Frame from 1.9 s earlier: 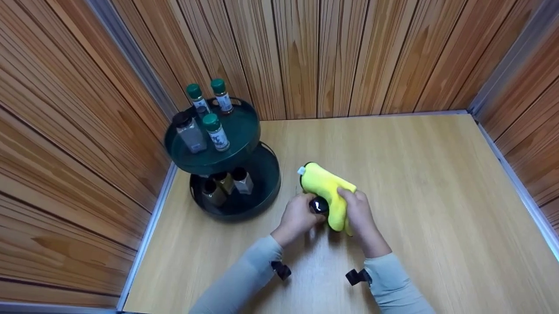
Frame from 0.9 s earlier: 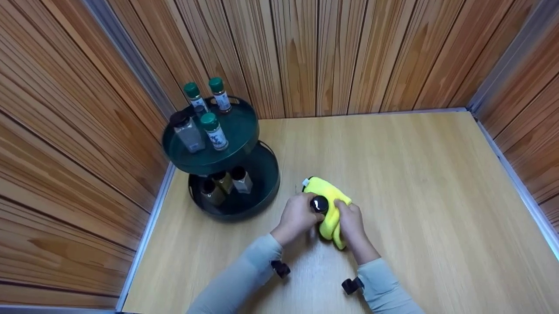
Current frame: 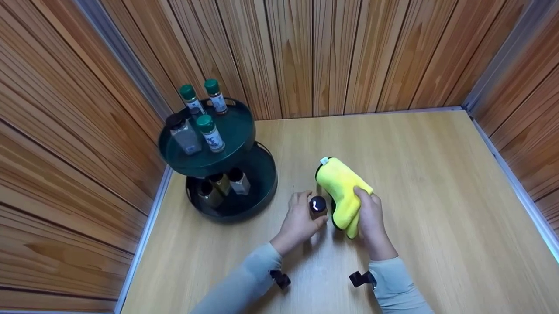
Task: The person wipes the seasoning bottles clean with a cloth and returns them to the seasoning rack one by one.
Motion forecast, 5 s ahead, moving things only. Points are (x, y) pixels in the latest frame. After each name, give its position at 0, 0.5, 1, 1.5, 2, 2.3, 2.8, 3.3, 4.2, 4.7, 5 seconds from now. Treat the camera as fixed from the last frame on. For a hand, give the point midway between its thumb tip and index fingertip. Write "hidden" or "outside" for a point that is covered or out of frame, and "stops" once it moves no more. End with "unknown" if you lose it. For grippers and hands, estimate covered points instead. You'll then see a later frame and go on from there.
black-capped spice bottle: (317, 209) (317, 207) (317, 207) (316, 207) (316, 207) (316, 207) (315, 207) (316, 207) (309, 199) (314, 195) (316, 194)
yellow cleaning cloth: (341, 192) (342, 192) (341, 192) (335, 189) (327, 208) (326, 196) (327, 195) (328, 209) (333, 197) (328, 197) (331, 202)
right hand: (356, 189) (356, 190) (355, 190) (346, 190) (335, 204) (338, 196) (337, 194) (335, 203) (341, 198) (336, 197) (341, 189)

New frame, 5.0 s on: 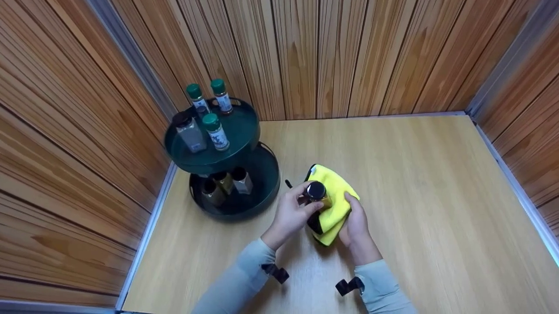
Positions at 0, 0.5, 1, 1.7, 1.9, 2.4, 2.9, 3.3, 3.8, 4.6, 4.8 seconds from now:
black-capped spice bottle: (319, 194) (313, 193) (316, 188) (317, 190) (314, 187) (307, 185) (290, 184) (275, 186) (255, 185) (234, 189) (232, 191)
yellow cleaning cloth: (333, 203) (338, 202) (329, 214) (335, 205) (333, 211) (337, 203) (344, 198) stops
left hand: (325, 194) (319, 191) (321, 188) (322, 189) (319, 186) (312, 183) (296, 180) (281, 182) (258, 182) (241, 187) (240, 187)
right hand: (343, 190) (348, 195) (342, 197) (346, 191) (346, 195) (351, 193) (357, 195) stops

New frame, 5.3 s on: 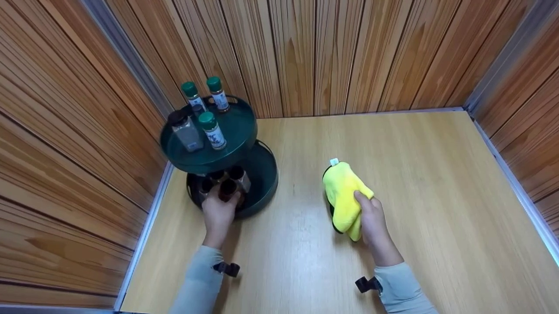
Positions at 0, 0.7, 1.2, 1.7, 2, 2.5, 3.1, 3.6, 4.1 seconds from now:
yellow cleaning cloth: (346, 197) (350, 196) (354, 194) (369, 191) (373, 189) (378, 188) (366, 196) (360, 200) (360, 197)
left hand: (236, 189) (236, 191) (234, 188) (234, 185) (236, 184) (243, 183) (261, 185) (270, 189) (279, 194)
right hand: (357, 193) (361, 192) (365, 190) (381, 187) (385, 186) (387, 186) (374, 191) (363, 199) (354, 203)

